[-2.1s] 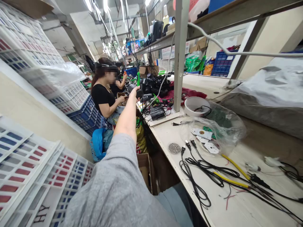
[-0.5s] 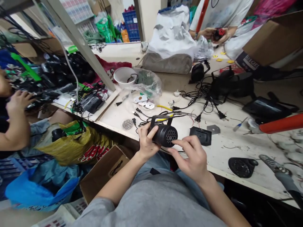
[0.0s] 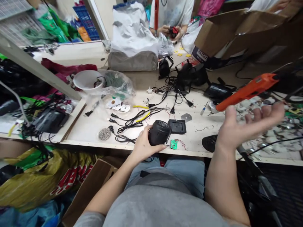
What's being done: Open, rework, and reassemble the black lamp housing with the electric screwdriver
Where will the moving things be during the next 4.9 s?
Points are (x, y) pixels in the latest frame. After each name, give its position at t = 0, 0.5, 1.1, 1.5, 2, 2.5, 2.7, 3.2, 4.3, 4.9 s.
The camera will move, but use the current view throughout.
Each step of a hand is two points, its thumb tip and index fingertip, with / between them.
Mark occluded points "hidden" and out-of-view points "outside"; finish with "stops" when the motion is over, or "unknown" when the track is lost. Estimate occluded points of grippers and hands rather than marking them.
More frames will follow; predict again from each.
black lamp housing: (159, 133) (156, 134) (158, 131) (159, 131) (158, 128) (161, 127) (160, 128) (160, 130) (148, 139) (149, 140)
orange electric screwdriver: (247, 92) (223, 96) (204, 116) (200, 119) (184, 121) (188, 122) (202, 111) (175, 111) (153, 114) (148, 115)
left hand: (163, 147)/(154, 125) (159, 145)/(151, 125) (159, 142)/(153, 121) (164, 139)/(157, 120) (162, 135)/(158, 118) (164, 132)/(157, 118) (165, 135)/(158, 120) (164, 134)/(158, 125) (155, 146)/(145, 127) (154, 146)/(144, 130)
right hand: (231, 106)/(271, 101) (192, 105)/(207, 99) (233, 120)/(182, 110) (220, 126)/(181, 111) (199, 134)/(167, 122) (206, 132)/(171, 118) (217, 119)/(178, 108) (183, 116)/(160, 110) (165, 113)/(142, 113) (158, 115)/(141, 115)

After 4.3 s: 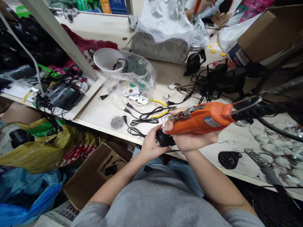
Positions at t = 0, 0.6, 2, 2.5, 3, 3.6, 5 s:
black lamp housing: (164, 138) (164, 139) (170, 134) (172, 136) (169, 133) stops
orange electric screwdriver: (201, 120) (188, 119) (266, 159) (290, 116) stops
left hand: (169, 147)/(162, 125) (168, 147)/(161, 128) (170, 142)/(161, 130) (168, 146)/(161, 129) (161, 142)/(158, 127) (144, 153)/(143, 147) (160, 145)/(158, 123)
right hand: (222, 125)/(178, 113) (204, 123)/(173, 114) (292, 182)/(209, 129) unknown

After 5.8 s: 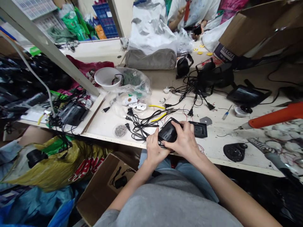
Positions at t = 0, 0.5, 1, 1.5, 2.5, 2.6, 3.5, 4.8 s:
black lamp housing cover: (169, 130) (170, 129) (171, 129) (187, 101) (183, 106) stops
left hand: (165, 144)/(158, 128) (165, 143)/(160, 130) (168, 143)/(160, 131) (169, 144)/(161, 131) (174, 141)/(162, 128) (176, 140)/(163, 127) (179, 140)/(164, 121) (178, 143)/(166, 124)
right hand: (163, 138)/(171, 121) (163, 139)/(171, 122) (167, 138)/(174, 119) (179, 108)/(192, 94) (186, 132)/(182, 131) (185, 133)/(180, 132) (179, 128)/(176, 129) (179, 131)/(176, 137)

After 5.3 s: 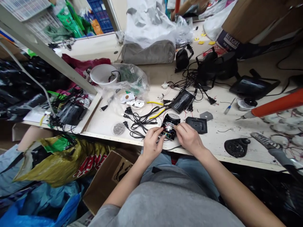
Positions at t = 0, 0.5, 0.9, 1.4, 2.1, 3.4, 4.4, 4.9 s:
black lamp housing cover: (182, 101) (182, 101) (182, 101) (182, 101) (181, 101) (168, 127) (171, 126) (172, 126)
left hand: (163, 134)/(163, 128) (162, 125)/(164, 125) (161, 127)/(162, 130) (160, 131)/(164, 132) (169, 139)/(160, 125) (167, 145)/(155, 124) (169, 143)/(159, 124) (169, 143)/(160, 124)
right hand: (177, 129)/(173, 131) (176, 128)/(173, 132) (175, 128)/(171, 132) (175, 129)/(171, 132) (176, 112)/(184, 97) (168, 139)/(166, 120) (169, 136)/(168, 117) (169, 136)/(168, 117)

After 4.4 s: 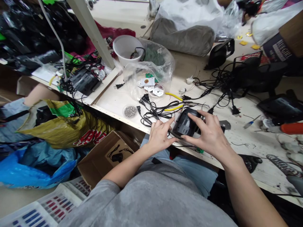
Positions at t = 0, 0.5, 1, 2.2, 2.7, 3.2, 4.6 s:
black lamp housing: (184, 126) (185, 126) (187, 124) (174, 118) (174, 116) (177, 116) (175, 128)
black lamp housing cover: (187, 123) (187, 123) (191, 120) (179, 117) (179, 115) (182, 115) hidden
left hand: (179, 140)/(174, 118) (179, 140)/(175, 119) (193, 125)/(182, 101) (180, 111)/(172, 108) (174, 101)/(171, 105) unknown
right hand: (183, 133)/(188, 114) (181, 133)/(187, 114) (179, 136)/(185, 113) (172, 124)/(171, 119) (168, 124)/(173, 116) (174, 123)/(176, 116) (183, 121)/(179, 110)

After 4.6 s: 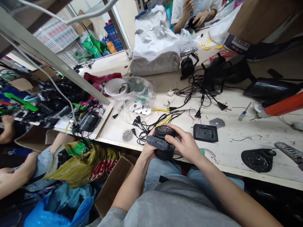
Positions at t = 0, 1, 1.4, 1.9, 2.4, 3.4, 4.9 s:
black lamp housing: (163, 143) (170, 138) (171, 138) (171, 142) (173, 145) (165, 137) (158, 136)
left hand: (165, 141)/(162, 126) (175, 150)/(165, 125) (174, 150)/(164, 126) (175, 151)/(166, 126) (178, 154)/(169, 129) (159, 137)/(167, 136) (153, 124)/(170, 136)
right hand: (165, 135)/(163, 125) (167, 134)/(167, 125) (164, 134)/(165, 124) (162, 133)/(165, 126) (165, 135)/(169, 131) (179, 115)/(165, 121) (177, 103)/(159, 110)

